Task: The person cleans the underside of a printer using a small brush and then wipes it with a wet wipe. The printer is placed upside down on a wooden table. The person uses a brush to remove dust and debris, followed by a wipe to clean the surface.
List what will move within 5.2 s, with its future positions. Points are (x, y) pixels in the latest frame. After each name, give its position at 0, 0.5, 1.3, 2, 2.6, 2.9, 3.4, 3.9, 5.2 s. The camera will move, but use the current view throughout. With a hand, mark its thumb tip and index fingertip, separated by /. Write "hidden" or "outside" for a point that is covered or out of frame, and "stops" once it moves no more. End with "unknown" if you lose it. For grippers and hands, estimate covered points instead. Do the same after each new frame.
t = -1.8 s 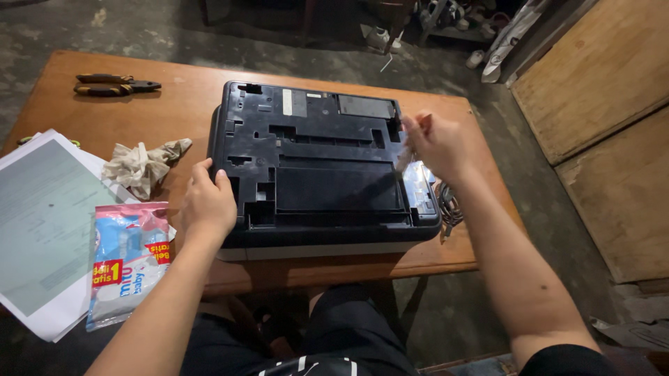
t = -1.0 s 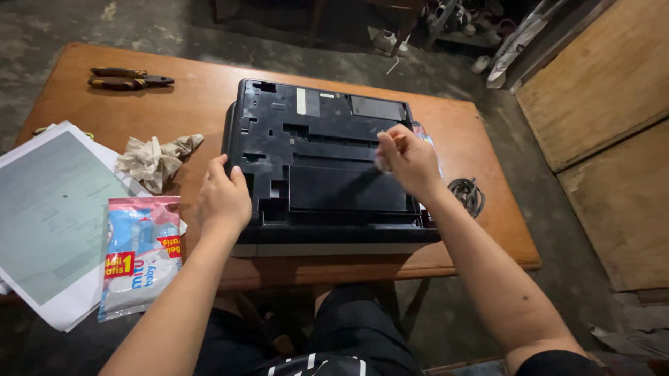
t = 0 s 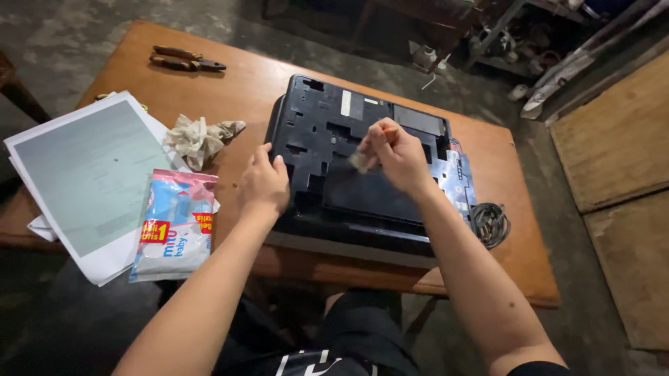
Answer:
small paintbrush with orange-tipped handle: (373, 149) (361, 131) (365, 144) (338, 140) (343, 137) (335, 131) (346, 142) (366, 151) (435, 200)
right hand: (375, 126)/(368, 136) (360, 124)/(356, 131) (374, 104)/(366, 126) (333, 104)/(337, 123) (346, 91)/(345, 112) (338, 100)/(331, 117) (349, 95)/(342, 118) (376, 134)/(368, 138) (455, 181)/(453, 185)

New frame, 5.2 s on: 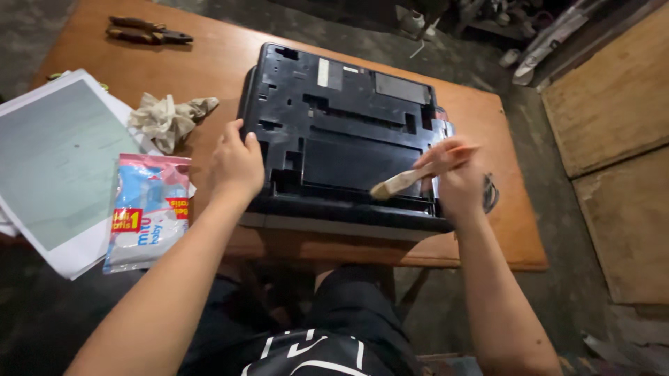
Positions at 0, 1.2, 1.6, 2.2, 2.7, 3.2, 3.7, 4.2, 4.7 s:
small paintbrush with orange-tipped handle: (421, 172) (482, 188) (465, 168) (470, 172) (446, 154) (442, 125) (444, 117) (441, 127) (453, 130)
right hand: (441, 151)/(440, 155) (499, 165)/(490, 173) (464, 160)/(459, 163) (486, 146)/(472, 157) (461, 142)/(450, 150) (439, 111)/(436, 117) (436, 116)/(440, 113) (444, 116)/(441, 117) (465, 110)/(453, 117)

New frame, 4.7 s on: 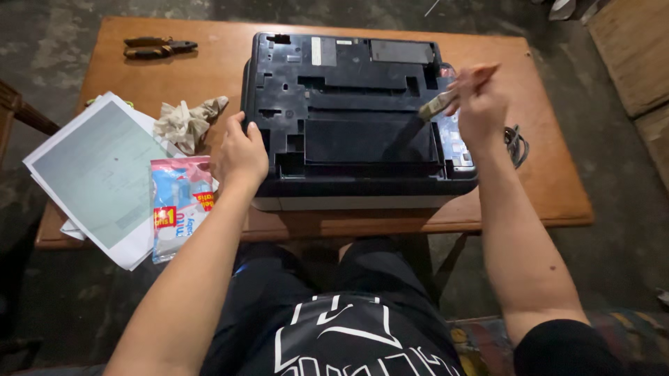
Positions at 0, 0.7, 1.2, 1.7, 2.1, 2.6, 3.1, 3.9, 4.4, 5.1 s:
small paintbrush with orange-tipped handle: (456, 93) (493, 116) (485, 143) (473, 146) (492, 174) (480, 226) (463, 236) (478, 222) (514, 139) (483, 70)
left hand: (251, 125)/(238, 115) (264, 127)/(236, 119) stops
right hand: (464, 70)/(455, 79) (506, 97)/(504, 102) (489, 119)/(485, 123) (477, 127)/(477, 130) (494, 153)/(491, 161) (484, 224)/(485, 229) (461, 229)/(456, 233) (487, 217)/(480, 220) (545, 116)/(531, 121) (482, 76)/(483, 74)

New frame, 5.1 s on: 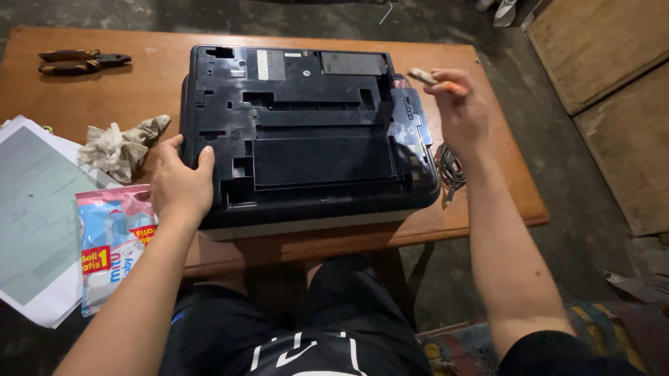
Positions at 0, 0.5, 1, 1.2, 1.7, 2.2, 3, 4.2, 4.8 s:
small paintbrush with orange-tipped handle: (436, 84) (430, 88) (444, 104) (472, 136) (484, 139) (475, 135) (448, 93) (404, 32) (404, 32)
right hand: (435, 90)/(436, 87) (432, 89)/(430, 82) (449, 104)/(443, 103) (485, 98)/(474, 112) (508, 128)/(495, 128) (490, 135)/(481, 132) (454, 97)/(449, 92) (410, 9)/(409, 17) (410, 6)/(414, 14)

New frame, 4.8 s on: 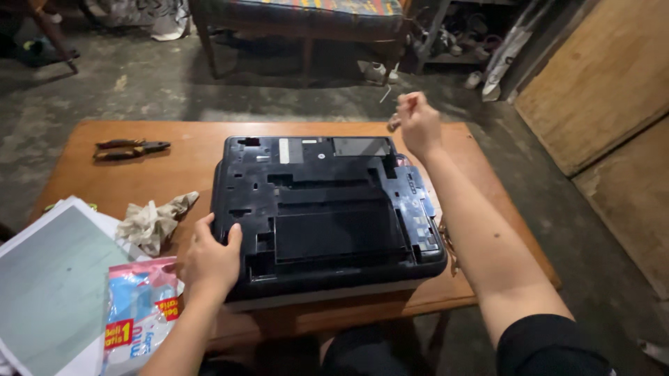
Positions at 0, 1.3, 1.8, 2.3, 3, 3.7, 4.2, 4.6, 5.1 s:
small paintbrush with orange-tipped handle: (399, 115) (407, 143) (415, 141) (423, 138) (422, 115) (396, 150) (347, 128) (349, 127) (330, 120)
left hand: (235, 228)/(207, 218) (230, 226)/(201, 217) (228, 226)/(199, 217) (227, 232)/(199, 221) (227, 229)/(197, 219) (252, 205)/(209, 185) stops
right hand: (403, 96)/(406, 101) (394, 132)/(406, 137) (412, 122)/(417, 123) (433, 116)/(431, 121) (413, 114)/(421, 109) (385, 142)/(396, 145) (356, 105)/(355, 108) (353, 93)/(355, 103) (326, 85)/(333, 94)

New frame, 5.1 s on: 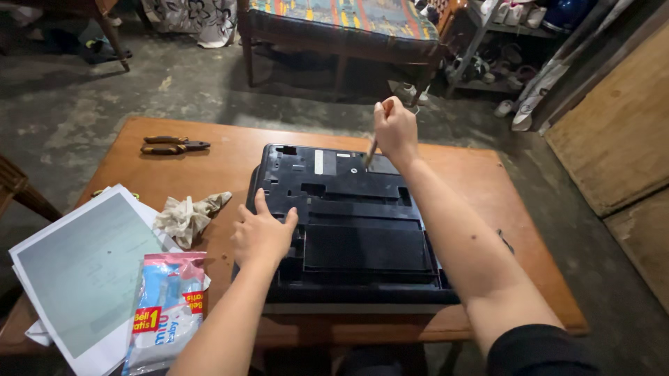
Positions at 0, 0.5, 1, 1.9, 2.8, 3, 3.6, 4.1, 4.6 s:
small paintbrush with orange-tipped handle: (376, 137) (372, 135) (382, 132) (340, 120) (279, 110) (293, 112) (325, 116) (402, 131) (406, 134)
right hand: (377, 104)/(382, 112) (378, 106)/(382, 112) (393, 105)/(393, 113) (352, 90)/(350, 97) (270, 77)/(280, 83) (263, 76)/(275, 78) (327, 91)/(329, 96) (397, 100)/(404, 98) (393, 114)/(402, 114)

